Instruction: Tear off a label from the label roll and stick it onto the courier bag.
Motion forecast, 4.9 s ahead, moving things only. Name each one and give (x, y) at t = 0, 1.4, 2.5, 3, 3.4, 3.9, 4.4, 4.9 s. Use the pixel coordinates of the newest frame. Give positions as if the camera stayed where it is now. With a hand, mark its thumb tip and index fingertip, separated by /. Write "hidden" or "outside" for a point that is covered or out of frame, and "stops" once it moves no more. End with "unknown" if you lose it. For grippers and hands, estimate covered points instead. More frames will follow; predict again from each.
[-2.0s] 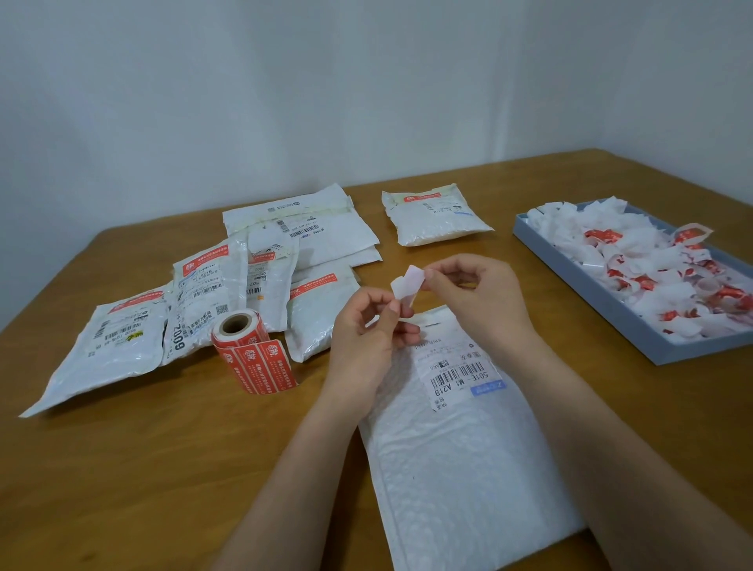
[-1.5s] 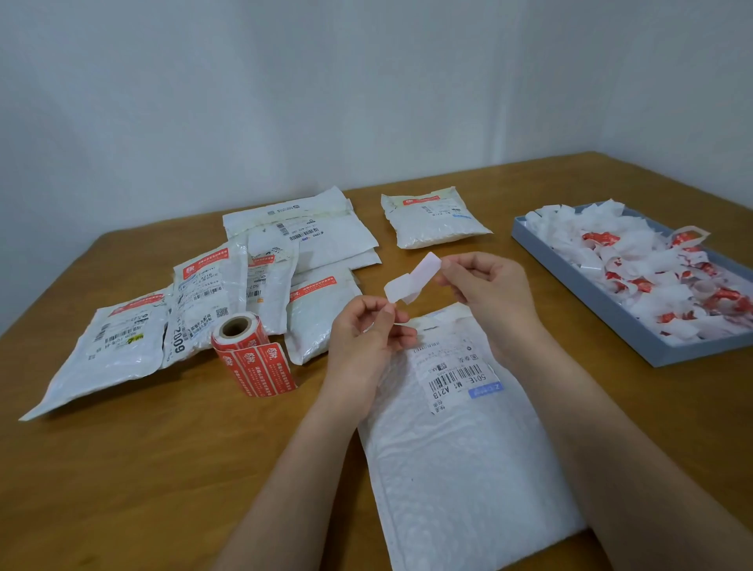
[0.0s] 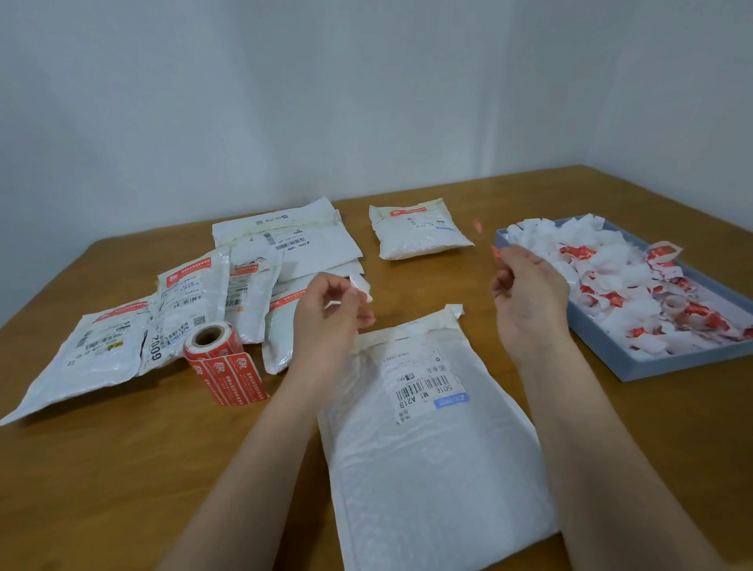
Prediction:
red label sticker: (488, 239) (388, 312) (380, 321) (383, 342) (384, 345) (385, 349) (386, 353) (387, 354)
curled white label backing: (334, 305) hidden hidden (398, 324) stops
left hand: (350, 289)/(355, 293) (357, 314)/(354, 323) (352, 326)/(349, 329) (354, 344)/(353, 347) (355, 347)/(354, 348) (356, 352)/(359, 353) (362, 354)/(361, 356) (366, 356)/(364, 357)
right hand: (498, 251)/(501, 245) (406, 295)/(398, 274) (407, 303)/(403, 299) (402, 320)/(410, 317) (408, 325)/(410, 321) (413, 331)/(407, 326) (412, 334)/(407, 327) (410, 337)/(405, 328)

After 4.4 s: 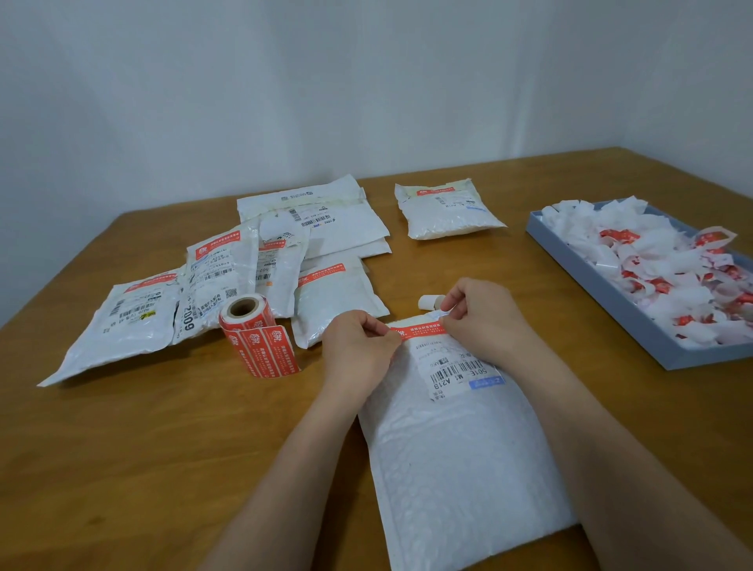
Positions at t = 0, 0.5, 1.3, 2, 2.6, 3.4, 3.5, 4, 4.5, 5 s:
left hand: (395, 331)/(395, 333) (399, 334)/(398, 333) (403, 333)/(398, 337) (392, 319)/(393, 310) (403, 336)/(416, 318) (403, 338)/(413, 321) (401, 337)/(413, 321) (391, 339)/(411, 321) (388, 341)/(398, 324) (388, 344)/(387, 326)
right hand: (446, 313)/(441, 306) (443, 317)/(438, 307) (438, 320)/(440, 304) (461, 316)/(439, 302) (470, 331)/(411, 314) (465, 335)/(413, 321) (462, 335)/(414, 320) (465, 324)/(429, 315) (469, 319)/(440, 312) (472, 325)/(451, 308)

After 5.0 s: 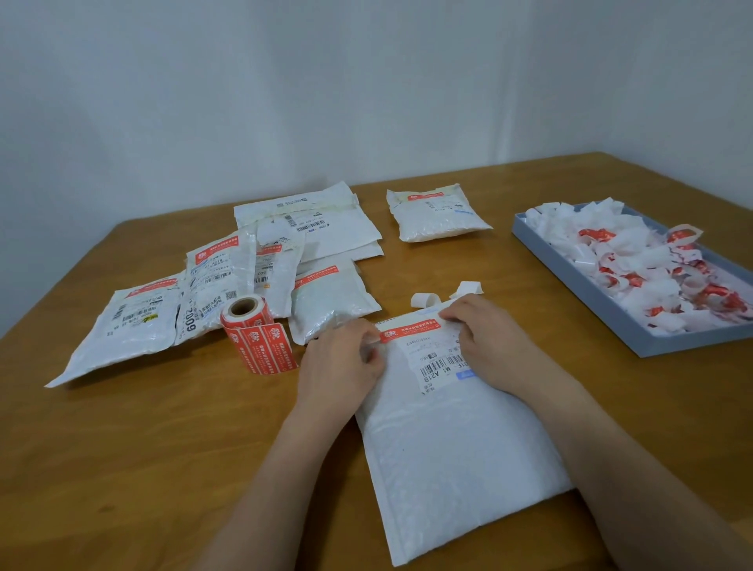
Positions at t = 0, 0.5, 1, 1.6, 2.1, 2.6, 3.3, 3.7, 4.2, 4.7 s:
left hand: (381, 339)/(380, 323) (383, 339)/(395, 328) (378, 331)/(385, 323) (386, 343)/(401, 325) (396, 342)/(401, 325) (391, 339)/(398, 327) (385, 339)/(393, 332) (382, 338)/(392, 319) (386, 338)/(386, 334) (368, 348)/(364, 321)
right hand: (460, 320)/(440, 305) (457, 320)/(431, 314) (461, 312)/(436, 307) (433, 332)/(394, 330) (431, 327)/(405, 328) (446, 320)/(427, 323) (460, 319)/(452, 332) (453, 316)/(435, 294) (449, 316)/(441, 324) (497, 325)/(493, 311)

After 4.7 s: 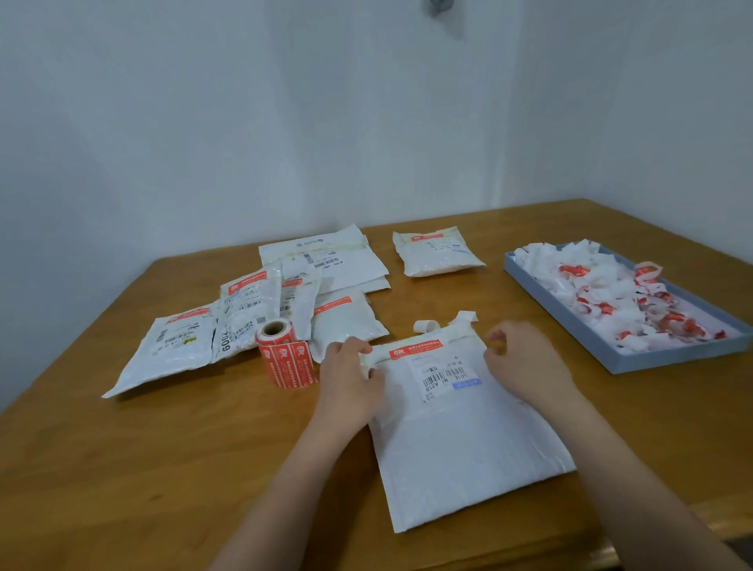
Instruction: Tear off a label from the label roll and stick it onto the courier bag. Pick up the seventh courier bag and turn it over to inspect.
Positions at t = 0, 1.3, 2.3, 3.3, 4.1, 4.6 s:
white bubble mailer with blue-marked shipping label: (456, 418) (421, 315) (427, 233) stops
red label sticker: (415, 348) (386, 259) (413, 214) hidden hidden hidden
curled white label backing: (426, 326) (426, 326) (426, 326) (425, 328) (521, 303) hidden
folded white backing scrap: (465, 318) (465, 318) (465, 318) (448, 322) (531, 300) hidden
left hand: (379, 364)/(375, 341) (381, 306)/(354, 285) (410, 255)/(409, 257) (397, 345)/(407, 319) (469, 345)/(481, 319) (520, 336)/(534, 315)
right hand: (488, 345)/(485, 334) (496, 298)/(497, 301) (466, 237)/(473, 228) (427, 320)/(430, 305) (527, 299)/(518, 288) (636, 306)/(648, 275)

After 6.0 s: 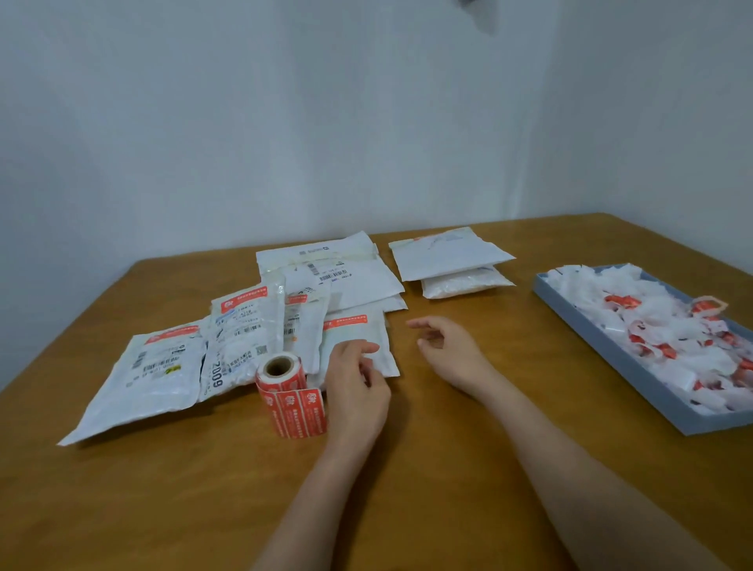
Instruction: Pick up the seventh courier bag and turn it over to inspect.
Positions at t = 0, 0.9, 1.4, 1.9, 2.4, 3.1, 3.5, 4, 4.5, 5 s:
flat white courier bag marked 72-5-2516: (331, 272) (331, 272) (321, 268) (322, 269) (335, 240) (452, 270) (477, 324) (471, 385) (486, 414) (487, 448)
left hand: (368, 360)/(378, 343) (354, 370)/(345, 332) (356, 370)/(344, 333) (355, 371)/(345, 334) (359, 373)/(362, 340) (376, 355)/(383, 353) (404, 395)/(379, 372) (414, 426)/(387, 400) (398, 436)/(376, 424) (354, 431)/(359, 432)
right hand: (419, 339)/(406, 321) (381, 307)/(389, 287) (368, 295)/(373, 276) (367, 291)/(370, 282) (381, 255)/(383, 215) (516, 262)/(523, 232) (614, 322)/(597, 315) (533, 365)/(546, 337) (544, 369)/(573, 367) (508, 376)/(525, 354)

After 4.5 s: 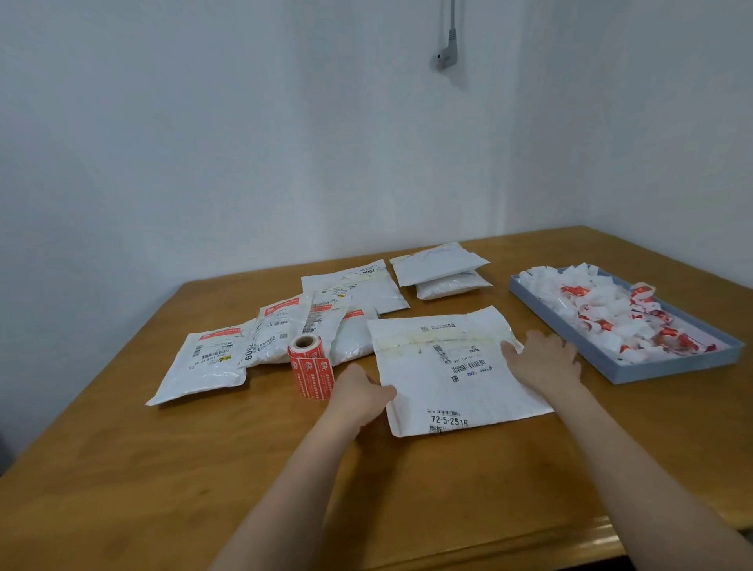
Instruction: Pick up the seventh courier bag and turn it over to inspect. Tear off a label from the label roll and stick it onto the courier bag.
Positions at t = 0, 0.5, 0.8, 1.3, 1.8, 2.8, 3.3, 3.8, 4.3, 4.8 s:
flat white courier bag marked 72-5-2516: (456, 369) (461, 398) stops
left hand: (392, 386)/(376, 381) (360, 379)/(363, 380) (288, 355)/(287, 332) (290, 369)/(306, 341) (312, 353)/(323, 345) (327, 361)/(332, 357) (327, 357)/(330, 351) (325, 356)/(327, 353) stops
right hand: (505, 340)/(531, 340) (476, 346)/(493, 332) (416, 359)/(425, 338) (341, 349)/(342, 335) (334, 349)/(331, 348) (334, 357)/(331, 362) (335, 350)/(334, 354) (344, 349)/(346, 356) (346, 348)/(350, 352) (353, 343)/(355, 349)

